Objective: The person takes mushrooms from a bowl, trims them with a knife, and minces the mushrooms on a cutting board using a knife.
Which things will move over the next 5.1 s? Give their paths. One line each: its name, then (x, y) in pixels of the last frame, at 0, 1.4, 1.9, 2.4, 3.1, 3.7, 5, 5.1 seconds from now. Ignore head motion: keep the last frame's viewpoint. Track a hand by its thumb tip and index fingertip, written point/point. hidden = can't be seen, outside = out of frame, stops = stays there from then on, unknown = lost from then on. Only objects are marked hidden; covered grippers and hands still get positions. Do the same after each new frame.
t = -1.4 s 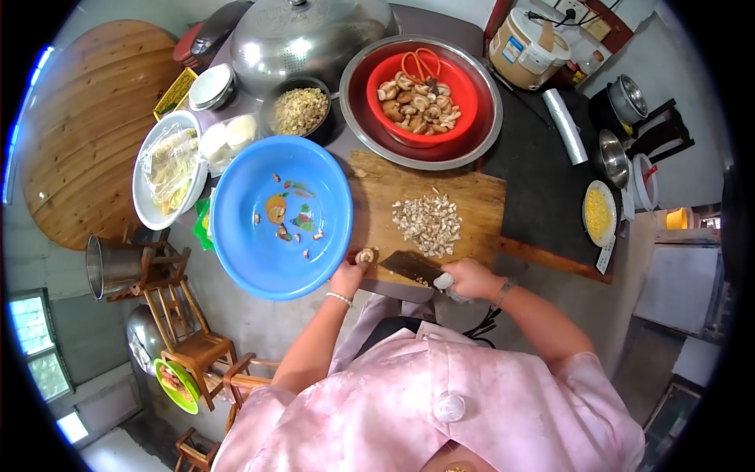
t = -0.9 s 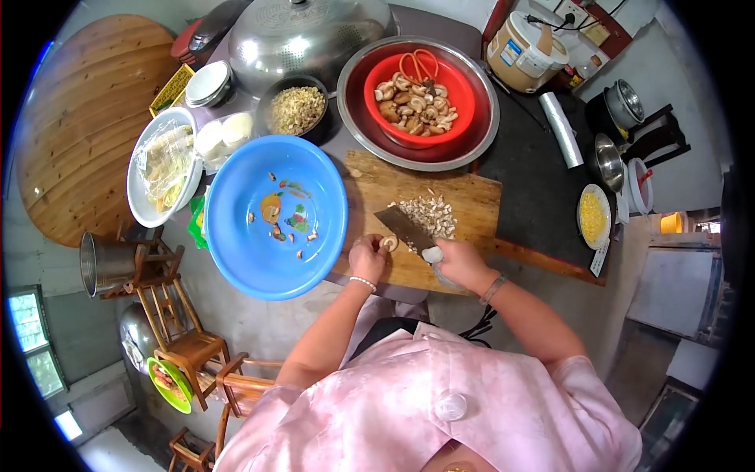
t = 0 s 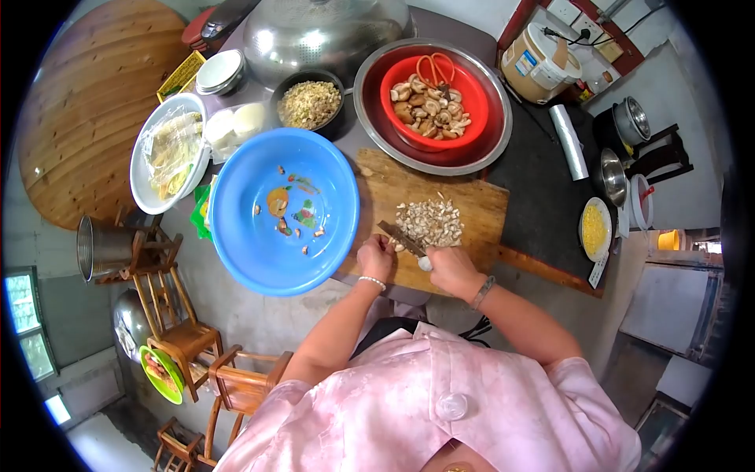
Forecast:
left hand: (391, 244)/(384, 245) (389, 244)/(385, 245) (389, 244)/(387, 246) (390, 248)/(386, 244) (398, 249)/(399, 239) stops

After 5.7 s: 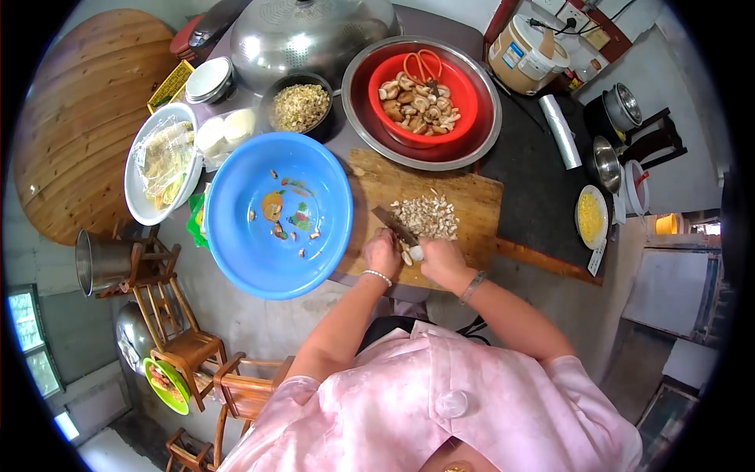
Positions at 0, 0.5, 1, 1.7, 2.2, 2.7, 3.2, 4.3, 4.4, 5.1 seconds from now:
cleaver with cloth-wrapped handle: (398, 228) (405, 227) (417, 224) (398, 235) (397, 238) (403, 228) (415, 221) (427, 217) (426, 218) (416, 234)
left hand: (394, 241)/(393, 238) (399, 254)/(400, 249) (393, 240)/(390, 237) (392, 241)/(386, 242) (388, 240)/(386, 242) (381, 244)/(379, 245) (375, 254)/(371, 252) (412, 227)/(411, 227) (410, 230)/(409, 229) (439, 151)/(433, 139)
right hand: (428, 257)/(426, 251) (432, 255)/(430, 249) (442, 251)/(441, 243) (428, 264)/(427, 256) (429, 267)/(426, 261) (431, 264)/(430, 255) (435, 250)/(434, 243) (451, 223)/(448, 220) (452, 224)/(449, 221) (449, 242)/(447, 241)

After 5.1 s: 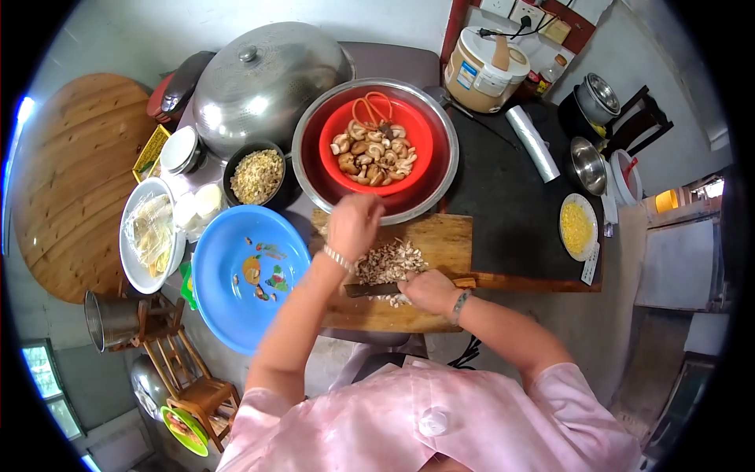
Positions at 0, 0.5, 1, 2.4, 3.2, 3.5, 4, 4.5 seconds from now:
cleaver with cloth-wrapped handle: (379, 289) (381, 285) (386, 273) (366, 271) (390, 265) (373, 296) (388, 279) (378, 278)
shiitake mushroom: hidden hidden (339, 262) (357, 294) (367, 283) (348, 300) (363, 279) (369, 300)
left hand: (382, 212)/(376, 199) (381, 171)/(380, 169) (350, 261)/(342, 251) (358, 301)/(354, 290) (368, 289)/(368, 284) (283, 278)/(282, 269) (359, 290)/(358, 277) (360, 298)/(352, 290)
right hand: (412, 293)/(412, 291) (414, 290)/(413, 288) (418, 289)/(416, 284) (382, 303)/(384, 294) (404, 298)/(406, 288) (398, 320)/(397, 311) (407, 308)/(407, 299) (400, 304)/(401, 298)

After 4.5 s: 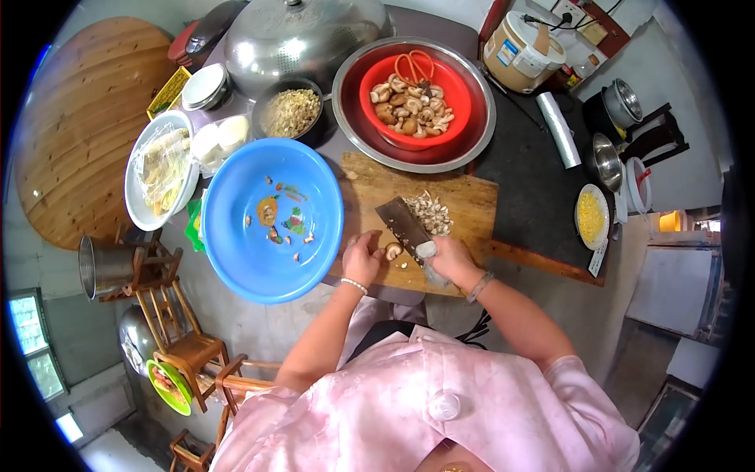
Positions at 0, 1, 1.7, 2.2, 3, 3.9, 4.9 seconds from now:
left hand: (384, 247)/(376, 238) (402, 246)/(396, 260) (399, 246)/(396, 258) (399, 249)/(396, 260) (396, 249)/(394, 259) (391, 253)/(390, 235) (390, 247)/(387, 244)

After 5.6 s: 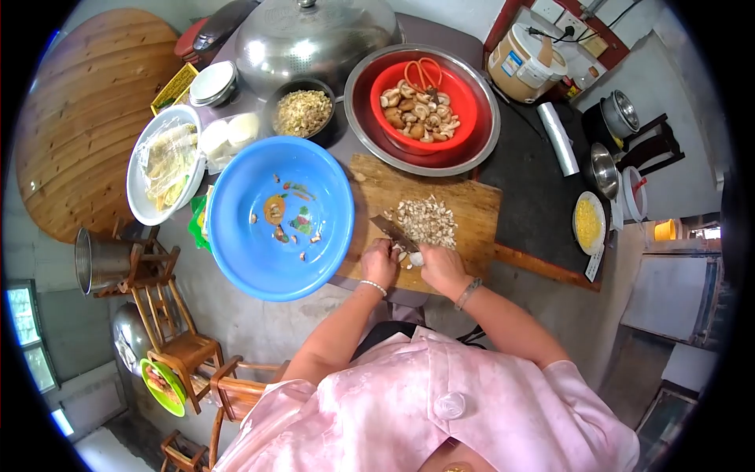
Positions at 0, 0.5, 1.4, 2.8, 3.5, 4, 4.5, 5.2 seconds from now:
cleaver with cloth-wrapped handle: (396, 234) (397, 230) (394, 241) (395, 235) (420, 214) (417, 221) (417, 229) (425, 218)
left hand: (397, 250)/(392, 248) (396, 256)/(396, 250) (394, 261)/(393, 255) (396, 251)/(394, 248) (403, 248)/(403, 246) (392, 248)/(392, 246) (394, 257)/(393, 254) (407, 115)/(415, 103)
right hand: (428, 264)/(424, 258) (427, 259)/(424, 255) (426, 270)/(423, 264) (425, 266)/(423, 260) (452, 243)/(449, 235) (451, 242)/(449, 237) (452, 248)/(449, 244) (457, 240)/(453, 234)

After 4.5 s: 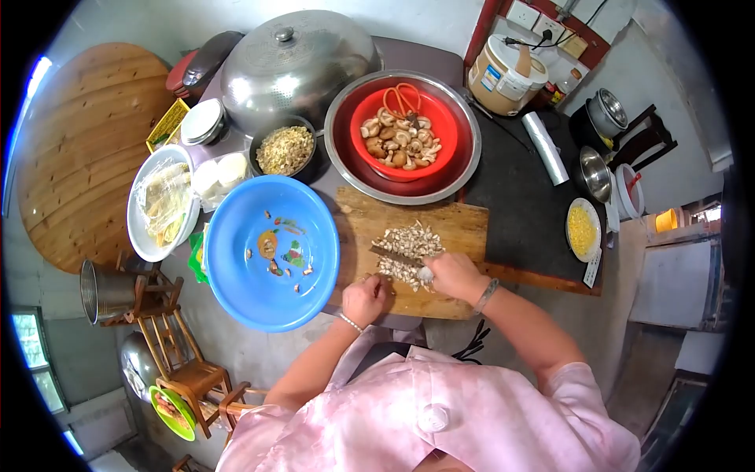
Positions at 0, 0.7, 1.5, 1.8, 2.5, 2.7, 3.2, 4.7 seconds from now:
cleaver with cloth-wrapped handle: (400, 258) (410, 246) (411, 239) (387, 262) (382, 271) (383, 269) (405, 257) (403, 259)
shiitake mushroom: hidden hidden hidden (363, 266) (375, 282) (376, 283) (374, 275) (356, 277)
left hand: (381, 286)/(380, 283) (385, 146)/(393, 132) (376, 265)/(369, 262) (369, 283)/(369, 277) (379, 285)/(372, 279) (377, 286)/(372, 280) (382, 279)/(374, 273) (382, 282)/(370, 277)
right hand: (436, 275)/(433, 271) (443, 265)/(439, 259) (443, 265)/(439, 259) (409, 287)/(411, 280) (415, 292)/(411, 287) (415, 288)/(410, 283) (430, 287)/(430, 279) (425, 289)/(423, 278)

